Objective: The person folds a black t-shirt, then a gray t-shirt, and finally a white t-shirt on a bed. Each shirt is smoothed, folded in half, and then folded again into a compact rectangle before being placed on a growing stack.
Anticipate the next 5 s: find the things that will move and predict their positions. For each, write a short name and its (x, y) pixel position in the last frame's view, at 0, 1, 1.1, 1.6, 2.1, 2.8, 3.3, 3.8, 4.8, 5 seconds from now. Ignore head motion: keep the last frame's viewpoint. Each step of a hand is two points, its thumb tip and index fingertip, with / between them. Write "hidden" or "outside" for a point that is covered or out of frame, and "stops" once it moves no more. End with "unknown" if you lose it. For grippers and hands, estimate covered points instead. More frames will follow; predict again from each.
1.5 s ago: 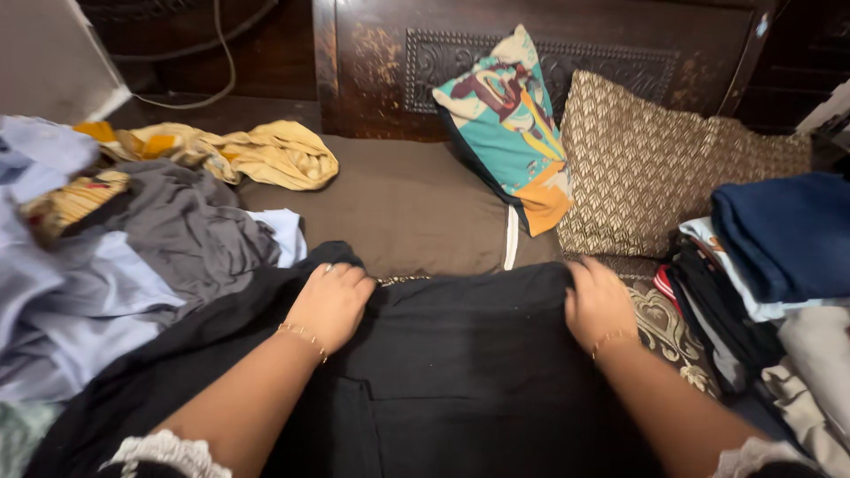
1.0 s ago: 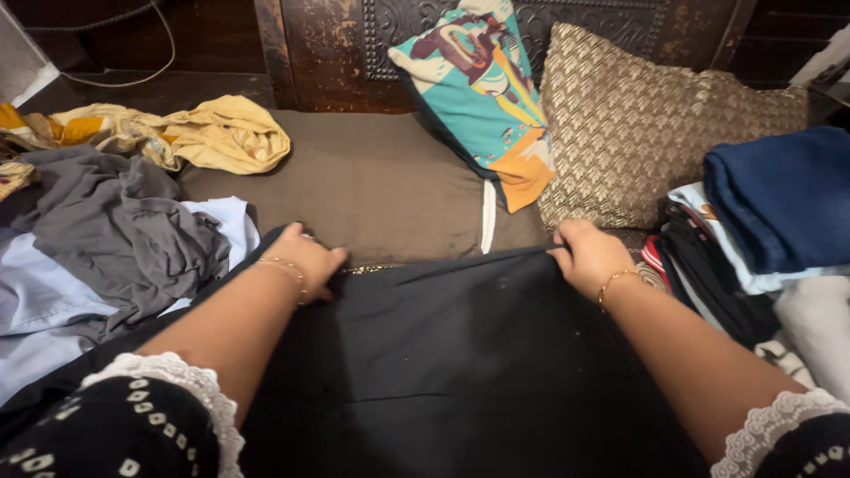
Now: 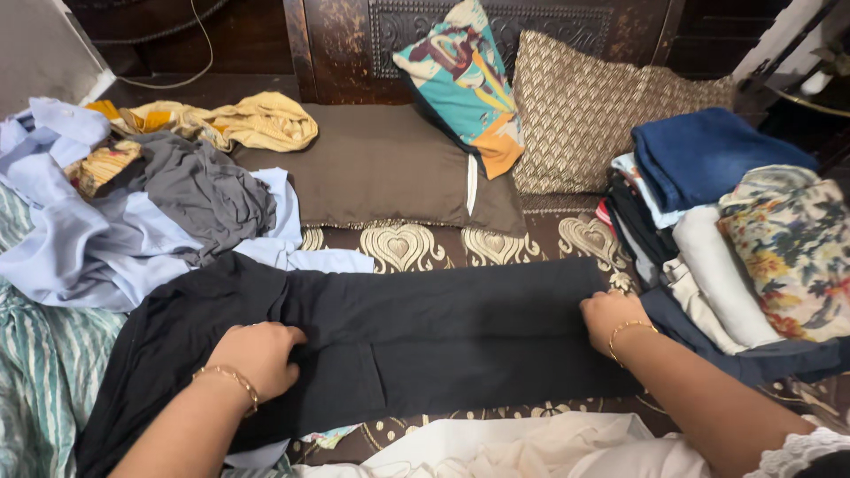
black t-shirt with bicycle print: (372, 345) (378, 353) (378, 353) (396, 346) (385, 344) (371, 342) (401, 346) (391, 343) (385, 348) (385, 348)
left hand: (292, 367)/(299, 344) (402, 330)/(388, 293) (384, 334)/(376, 310) (207, 285)/(215, 282) (212, 258)/(244, 295) (209, 259)/(185, 237) (193, 273)/(175, 259) (233, 301)/(223, 279) (327, 316)/(317, 289) (349, 313)/(336, 283)
right hand: (597, 322)/(589, 316) (483, 314)/(494, 286) (415, 339)/(420, 305) (231, 331)/(282, 280) (242, 314)/(241, 297) (287, 379)/(271, 353) (363, 311)/(393, 300) (365, 338)/(387, 289) (419, 325)/(430, 289) (498, 288)/(531, 266)

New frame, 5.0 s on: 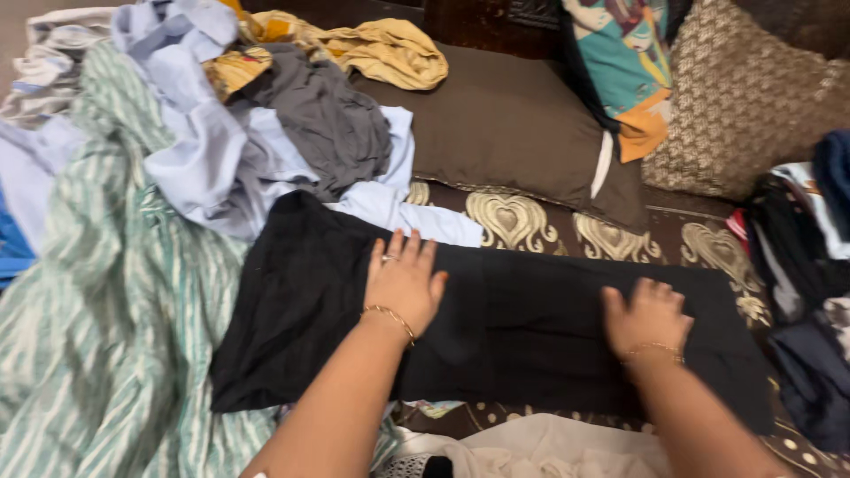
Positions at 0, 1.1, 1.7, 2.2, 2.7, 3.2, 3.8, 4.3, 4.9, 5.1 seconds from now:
black t-shirt with bicycle print: (478, 325) (471, 316) (568, 357) (503, 348) (492, 335) (499, 340) (512, 315) (512, 315) (512, 315) (505, 310)
left hand: (446, 281)/(435, 246) (477, 333)/(467, 284) (513, 312)/(490, 306) (447, 303)/(425, 263) (487, 320)/(471, 281) (493, 309)/(472, 267) (493, 324)/(475, 284) (485, 287)/(462, 251) (449, 335)/(419, 297) (491, 361)/(462, 351)
right hand: (603, 288)/(644, 271) (711, 287)/(705, 301) (746, 251)/(734, 241) (583, 295)/(571, 272) (509, 343)/(514, 296) (586, 284)/(603, 266) (534, 305)/(544, 266) (507, 288)/(506, 254) (595, 310)/(621, 301) (589, 293)/(604, 280)

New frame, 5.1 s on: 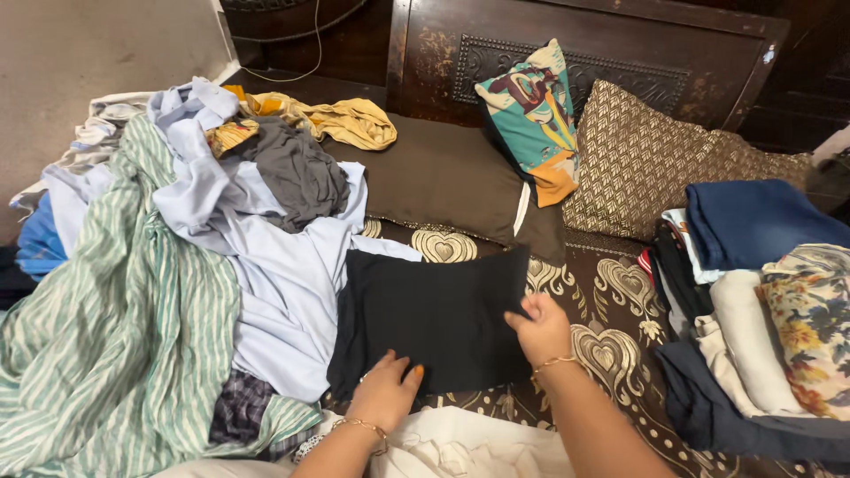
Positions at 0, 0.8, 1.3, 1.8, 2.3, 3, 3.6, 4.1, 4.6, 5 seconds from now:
black t-shirt with bicycle print: (432, 323) (461, 326) (460, 320) (481, 330) (479, 323) (475, 326) (475, 326) (472, 336) (417, 328) (419, 330)
left hand: (419, 367)/(401, 363) (330, 314)/(358, 328) (410, 374)/(377, 333) (431, 397)/(445, 341) (401, 386)/(414, 351) (471, 351)/(465, 321) (447, 311)/(430, 275) (415, 393)/(412, 357) (403, 319)/(397, 309) (404, 326)/(388, 274)
right hand: (504, 310)/(517, 300) (595, 296)/(584, 283) (542, 349)/(558, 318) (597, 335)/(608, 303) (440, 415)/(440, 373) (479, 334)/(475, 299) (529, 303)/(545, 282) (558, 336)/(585, 346) (432, 334)/(430, 322) (424, 333)/(441, 297)

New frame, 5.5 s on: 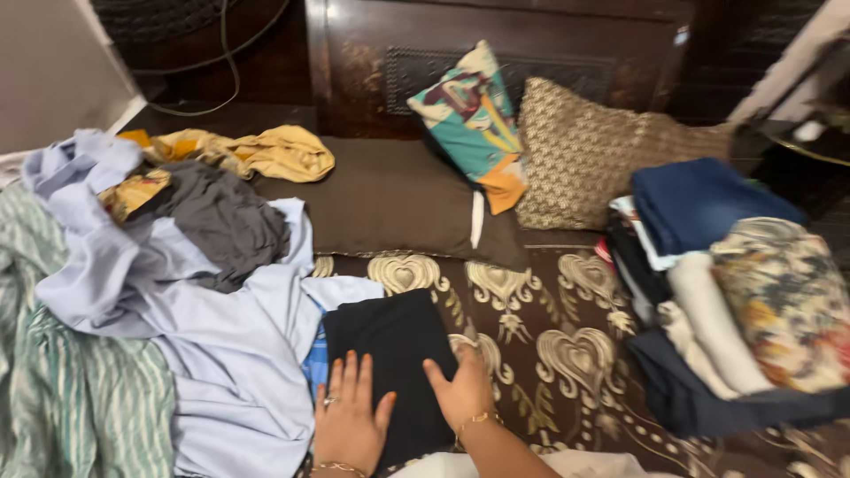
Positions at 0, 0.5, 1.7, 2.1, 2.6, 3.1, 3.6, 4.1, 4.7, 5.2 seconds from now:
black t-shirt with bicycle print: (392, 372) (380, 377) (787, 241) (681, 221) (673, 220) stops
gray t-shirt: (226, 219) (226, 219) (226, 219) (226, 219) (226, 219) (226, 219) (226, 219) (226, 219) (219, 216) (215, 263)
left hand: (391, 396)/(365, 353) (334, 371)/(385, 356) (760, 183)/(715, 160) (709, 276)/(680, 245) (513, 391)/(507, 367) (339, 420)/(328, 403) (364, 414)/(350, 391) (283, 337)/(255, 324) (261, 325)/(248, 324) (193, 316)/(242, 314)
right hand: (427, 361)/(454, 340) outside/(403, 451) outside (681, 277)/(692, 245) (710, 328)/(741, 297) (538, 360)/(530, 345) (444, 410)/(440, 391) (413, 366)/(414, 356) (253, 281)/(239, 257) (281, 260)/(267, 265)

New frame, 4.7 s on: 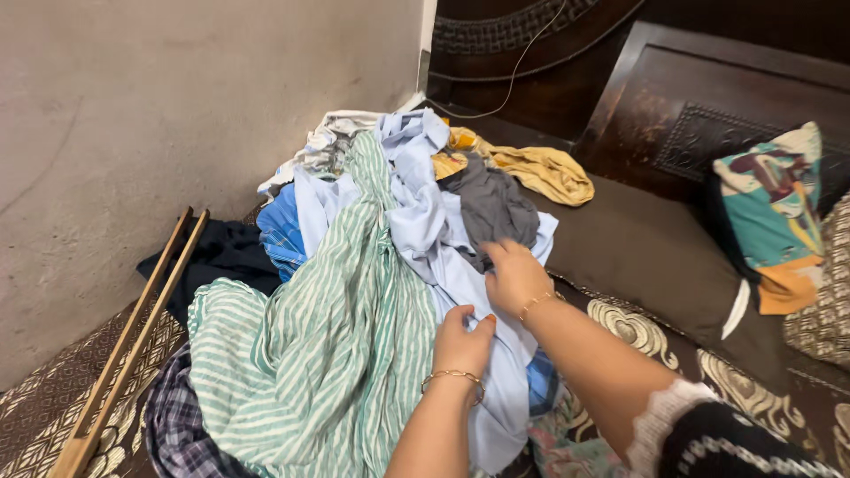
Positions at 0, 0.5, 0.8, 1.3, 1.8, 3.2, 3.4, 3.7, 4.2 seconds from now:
gray t-shirt: (491, 210) (494, 251) (562, 367) (628, 454) outside outside outside (718, 316) (647, 335)
left hand: (490, 319)/(467, 311) (448, 286)/(467, 300) (499, 298)/(518, 302) (497, 302)/(498, 285) (516, 310)/(525, 289) outside/(703, 1) outside (541, 325)/(552, 298) (520, 393)/(488, 367)
right hand: (490, 276)/(486, 251) (554, 273)/(532, 270) (679, 460)/outside outside outside outside unknown

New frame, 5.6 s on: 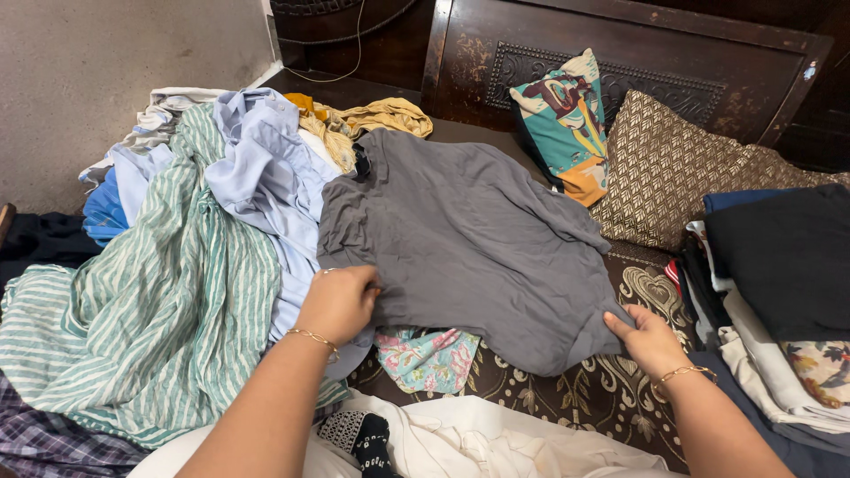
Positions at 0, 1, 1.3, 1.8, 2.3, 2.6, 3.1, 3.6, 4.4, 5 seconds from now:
gray t-shirt: (471, 246) (474, 246) (472, 245) (474, 243) (467, 219) (469, 232) (481, 302) (484, 287) (479, 309) (472, 307)
left hand: (373, 292)/(372, 288) (374, 278)/(373, 268) (355, 263)/(355, 252) (360, 333)/(362, 307) (319, 251)/(319, 229) (337, 248)/(343, 253) (362, 390)/(365, 379) (374, 319)/(356, 335) (344, 281)/(327, 257) (324, 253)/(323, 231)
right hand: (605, 316)/(601, 319) (603, 318)/(608, 316) (628, 301)/(623, 310) (657, 309)/(646, 302) (744, 295)/(746, 288) (786, 297)/(785, 288) (702, 305)/(693, 312) (719, 299)/(713, 307) (602, 324)/(610, 326) (603, 312)/(619, 311)

